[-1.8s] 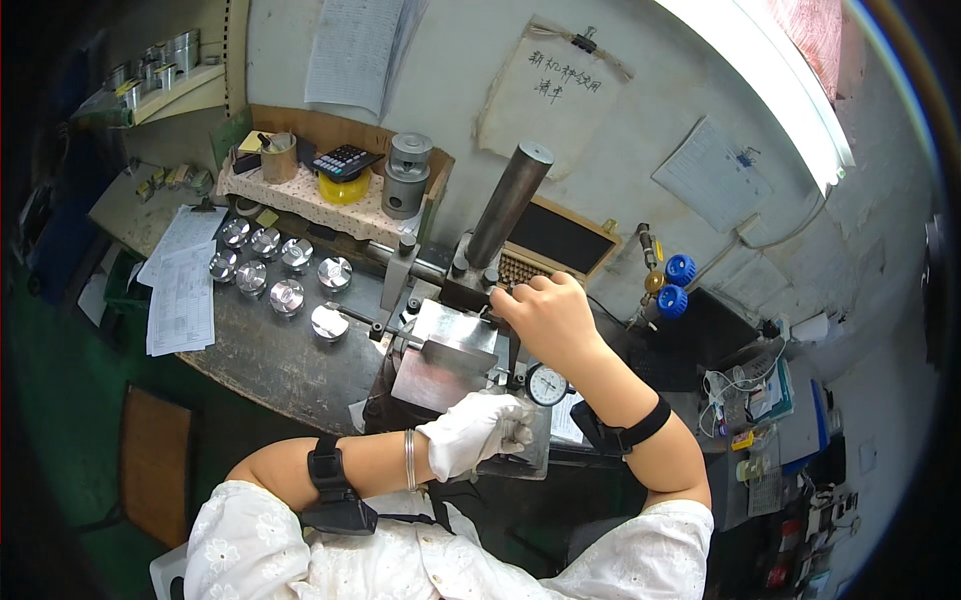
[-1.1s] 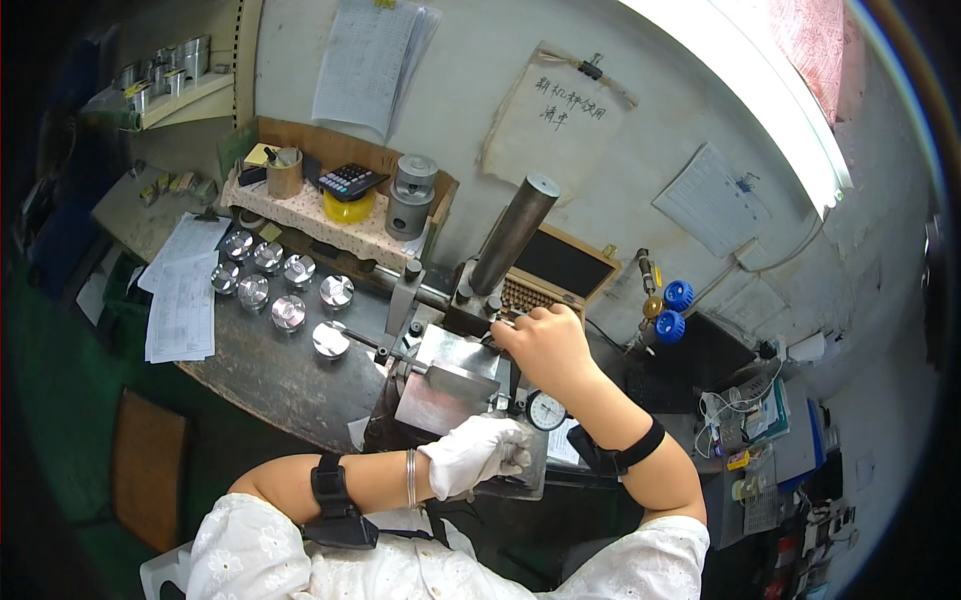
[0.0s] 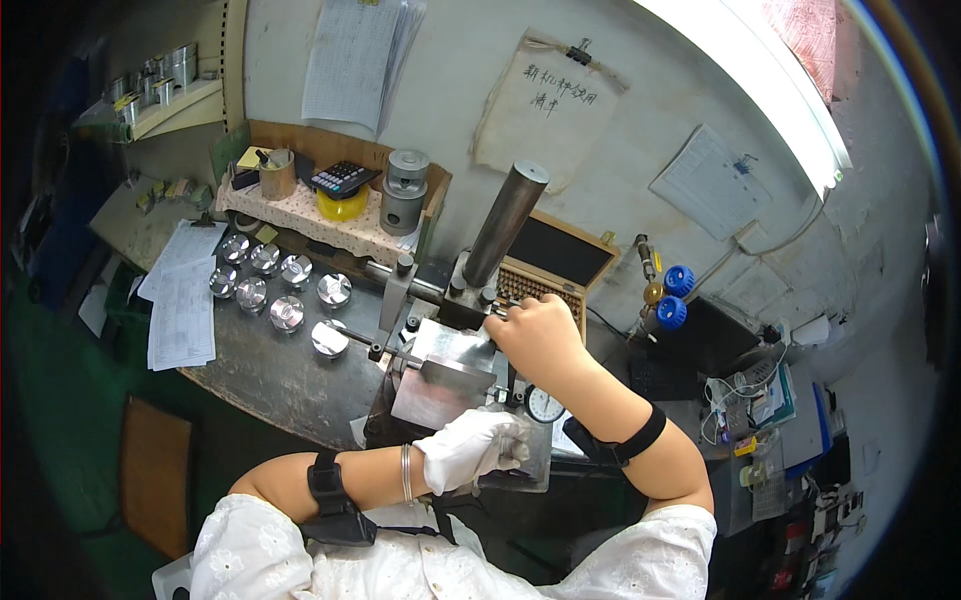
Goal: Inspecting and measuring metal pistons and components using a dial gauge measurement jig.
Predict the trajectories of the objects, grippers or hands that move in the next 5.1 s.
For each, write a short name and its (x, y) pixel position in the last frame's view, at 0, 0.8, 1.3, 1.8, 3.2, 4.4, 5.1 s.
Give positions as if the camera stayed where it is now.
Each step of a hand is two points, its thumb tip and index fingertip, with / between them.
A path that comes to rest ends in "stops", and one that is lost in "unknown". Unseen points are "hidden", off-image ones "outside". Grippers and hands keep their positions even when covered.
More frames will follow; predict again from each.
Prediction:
left hand: (522, 427)/(527, 435) (519, 425)/(528, 434) (521, 424)/(525, 434) (516, 420)/(518, 430) (444, 422)/(452, 408) (447, 430)/(461, 416) (438, 419)/(451, 410)
right hand: (507, 336)/(507, 333) (504, 338)/(500, 331) (509, 334)/(507, 329) (512, 332)/(512, 326) (541, 440)/(551, 441) (517, 301)/(533, 310) (515, 309)/(544, 316)

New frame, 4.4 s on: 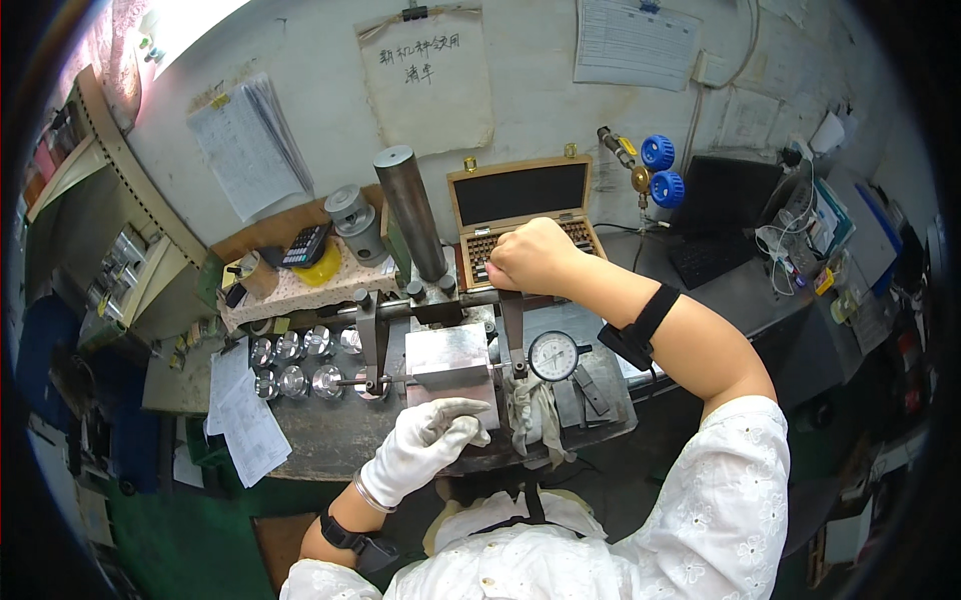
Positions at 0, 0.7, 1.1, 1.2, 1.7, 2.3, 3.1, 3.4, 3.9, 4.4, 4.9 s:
left hand: (467, 429)/(481, 408) (448, 424)/(462, 409) (406, 381)/(397, 367) (423, 385)/(413, 361) (423, 387)/(425, 366) (420, 385)/(424, 366) stops
right hand: (489, 270)/(513, 268) (490, 279)/(527, 268) (521, 383)/(527, 365) (503, 425)/(507, 382) (473, 429)/(494, 357) (473, 430)/(487, 361) stops

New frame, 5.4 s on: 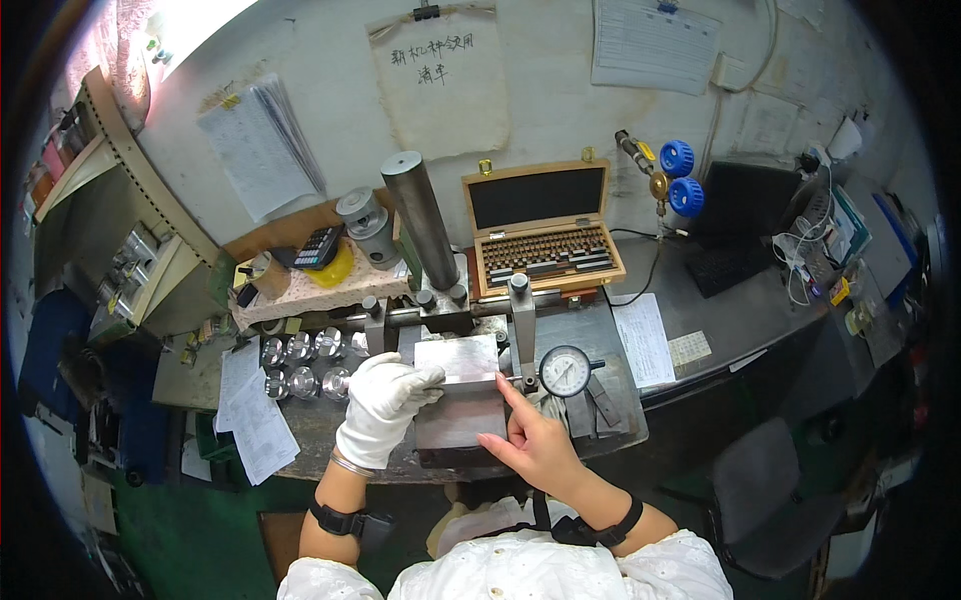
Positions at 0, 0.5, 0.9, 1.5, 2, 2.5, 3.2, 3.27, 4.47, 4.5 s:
right hand: (483, 443)/(503, 376) (483, 443)/(502, 376) (482, 442)/(501, 376) (482, 441)/(498, 376) (480, 442)/(496, 375) (479, 441)/(495, 376) (550, 402)/(572, 348) (548, 404)/(571, 348) stops

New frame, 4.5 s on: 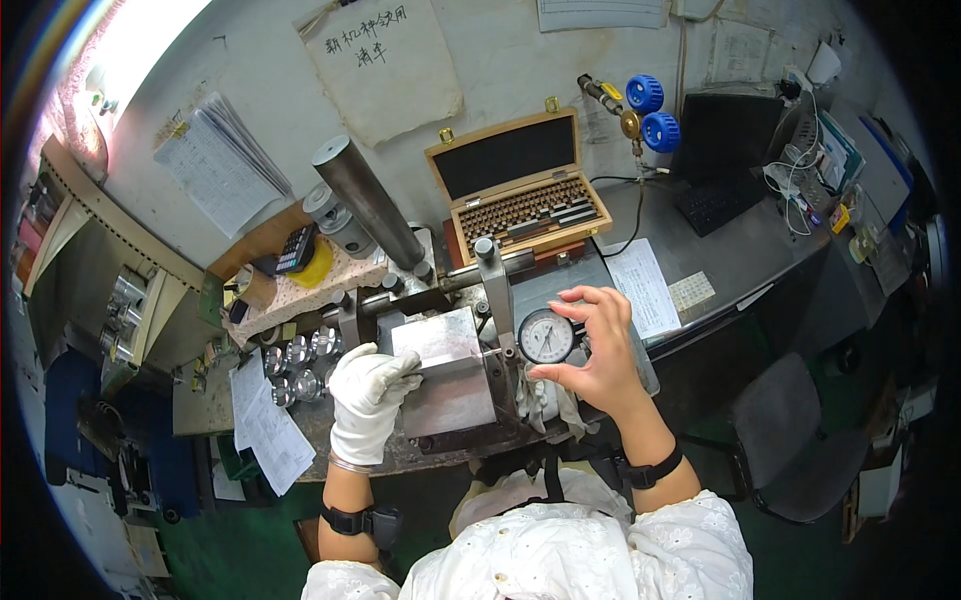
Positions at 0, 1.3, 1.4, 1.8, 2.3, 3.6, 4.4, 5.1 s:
right hand: (533, 374)/(560, 309) (468, 410)/(479, 339) (468, 410)/(478, 337) (468, 409)/(478, 338) (468, 408)/(480, 340) (491, 404)/(502, 346) unknown

